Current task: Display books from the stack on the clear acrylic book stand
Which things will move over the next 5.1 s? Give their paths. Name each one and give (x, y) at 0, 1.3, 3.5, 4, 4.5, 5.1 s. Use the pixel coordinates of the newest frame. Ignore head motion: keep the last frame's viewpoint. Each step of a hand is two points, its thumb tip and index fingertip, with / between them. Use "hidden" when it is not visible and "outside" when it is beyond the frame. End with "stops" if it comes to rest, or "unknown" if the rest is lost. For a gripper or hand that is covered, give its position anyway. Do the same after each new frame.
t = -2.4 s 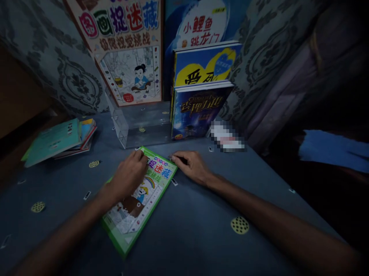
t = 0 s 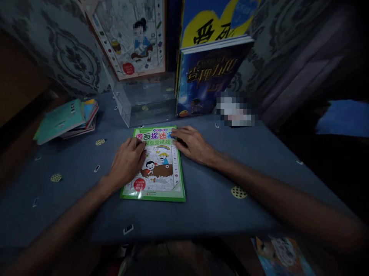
green hidden-picture puzzle book: (156, 163) (153, 165) (155, 137) (146, 131) (154, 126) (143, 113)
left hand: (146, 150)/(147, 145) (158, 206)/(163, 191) (134, 141)/(130, 140) (118, 143)/(125, 139) (118, 136)/(130, 131) (107, 99)/(110, 89)
right hand: (174, 142)/(168, 138) (188, 207)/(174, 206) unknown

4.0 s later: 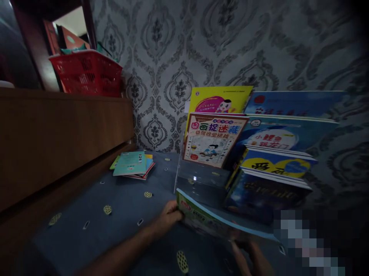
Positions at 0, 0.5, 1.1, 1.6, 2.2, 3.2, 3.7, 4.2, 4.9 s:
green hidden-picture puzzle book: (213, 225) (215, 220) (206, 206) (217, 124) (206, 134) (206, 140) stops
left hand: (184, 219)/(192, 219) (183, 211)/(191, 210) (191, 185)/(189, 175) (198, 128)/(202, 120) (187, 134)/(189, 134) (188, 142)/(189, 143) (188, 141)/(188, 143) (188, 134)/(186, 141) (193, 145)/(197, 141)

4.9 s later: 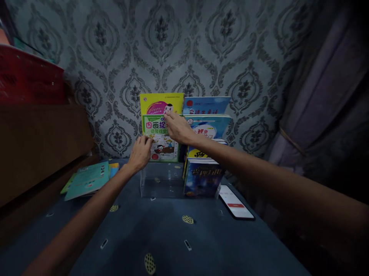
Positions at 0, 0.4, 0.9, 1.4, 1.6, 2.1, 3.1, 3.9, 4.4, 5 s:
teal Journey to the West book: (88, 179) (88, 179) (88, 179) (88, 179) (88, 179) (88, 178) (101, 249) (104, 248) (109, 250) (146, 268)
lime green booklet: (66, 186) (66, 186) (66, 186) (66, 186) (66, 186) (74, 182) (88, 176) (97, 175) stops
left hand: (149, 146)/(153, 142) (146, 155)/(151, 151) (140, 164)/(146, 160) (124, 172)/(127, 167) (118, 181)/(117, 172) (86, 190)/(95, 182) (75, 206)/(85, 188) (77, 187)/(85, 182) (101, 228)/(108, 215) (130, 232)/(132, 223)
right hand: (169, 127)/(163, 117) (169, 131)/(162, 121) (169, 140)/(160, 127) outside (89, 241)/(86, 227) (125, 234)/(119, 230) (133, 250)/(115, 254) (134, 255)/(117, 254) (134, 256)/(119, 257) (174, 257)/(160, 251)

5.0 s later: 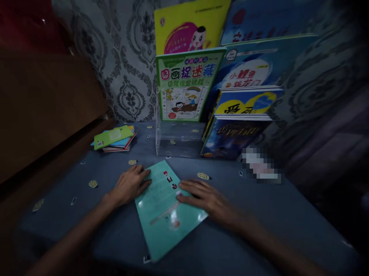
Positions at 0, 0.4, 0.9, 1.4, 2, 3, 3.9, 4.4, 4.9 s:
teal Journey to the West book: (166, 205) (193, 205) (193, 203) (201, 207) (200, 208) (197, 210) (195, 170) (185, 194) (191, 198)
left hand: (150, 180)/(150, 174) (162, 183)/(163, 181) (167, 174)/(174, 169) (208, 199)/(218, 194) (221, 229)/(237, 223) (162, 213)/(172, 203) unknown
right hand: (190, 201)/(177, 196) (224, 185)/(211, 178) (214, 195)/(204, 189) (228, 186)/(216, 179) (228, 191)/(217, 184) (225, 195)/(214, 192) (211, 179)/(200, 174) (202, 187)/(196, 186) (208, 187)/(206, 181)

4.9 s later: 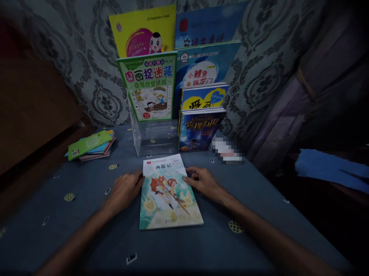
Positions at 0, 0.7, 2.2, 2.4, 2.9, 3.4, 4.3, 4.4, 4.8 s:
teal Journey to the West book: (168, 190) (169, 194) (165, 195) stops
left hand: (143, 177)/(143, 181) (144, 171)/(150, 165) (147, 170)/(151, 165) (147, 168)/(152, 165) (162, 166)/(170, 163) (171, 164)/(184, 160) (170, 174)/(186, 170) (170, 180)/(187, 176) (168, 192)/(190, 188)
right hand: (183, 177)/(182, 173) (153, 180)/(148, 170) (188, 160)/(180, 156) stops

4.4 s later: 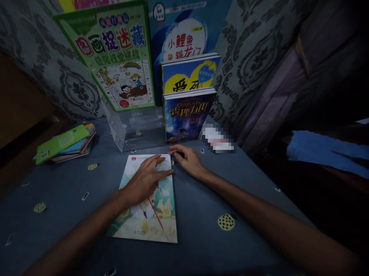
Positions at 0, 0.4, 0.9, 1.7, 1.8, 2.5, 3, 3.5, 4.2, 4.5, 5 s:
left hand: (155, 178)/(173, 172) (152, 191)/(176, 185) (156, 190)/(176, 187) (153, 212)/(177, 215) (153, 216)/(177, 218) (166, 242)/(178, 214) (139, 193)/(144, 178) (126, 183)/(126, 168) (125, 183)/(125, 169) (124, 182)/(124, 169) (124, 179)/(127, 166)
right hand: (175, 154)/(167, 149) (175, 154)/(167, 149) (174, 154)/(167, 150) (174, 154)/(167, 150) (174, 154)/(167, 150) (169, 159)/(162, 155) (162, 170)/(156, 164) (132, 180)/(124, 173) (157, 186)/(153, 171) (159, 188)/(154, 175) (160, 192)/(156, 177)

